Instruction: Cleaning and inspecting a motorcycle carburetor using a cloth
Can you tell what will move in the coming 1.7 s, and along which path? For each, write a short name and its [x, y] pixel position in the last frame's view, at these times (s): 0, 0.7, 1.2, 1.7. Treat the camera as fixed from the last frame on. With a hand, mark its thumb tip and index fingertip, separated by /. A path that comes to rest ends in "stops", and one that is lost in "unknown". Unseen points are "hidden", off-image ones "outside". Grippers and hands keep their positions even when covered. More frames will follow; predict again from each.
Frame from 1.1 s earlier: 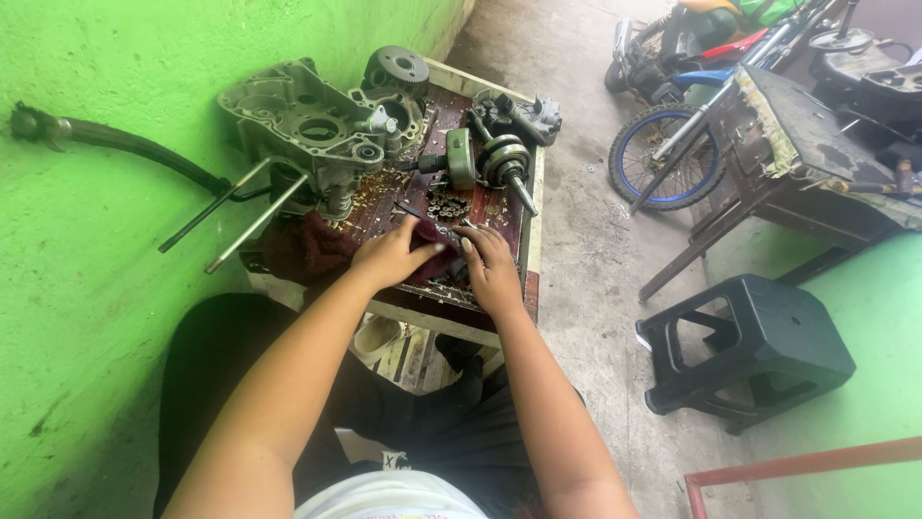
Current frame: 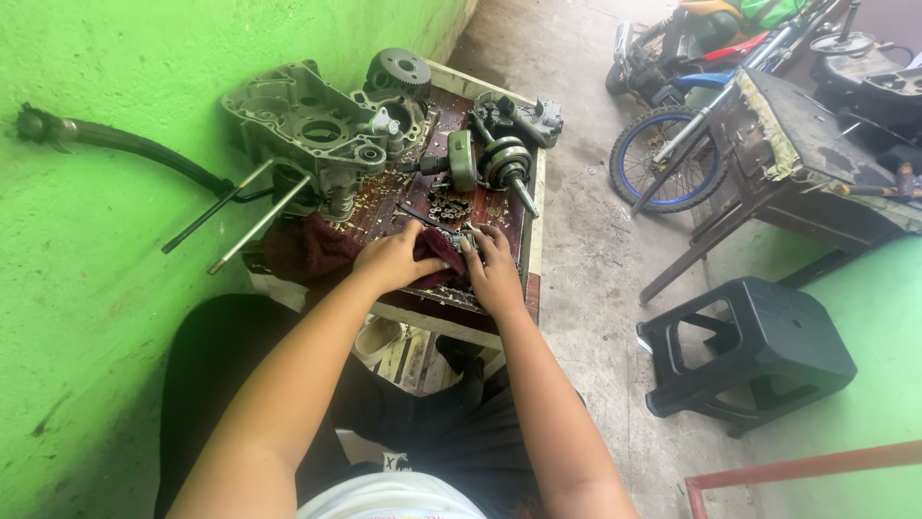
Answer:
left hand: [443, 264]/[422, 236] [436, 282]/[422, 241] [443, 265]/[426, 234] [443, 256]/[423, 234]

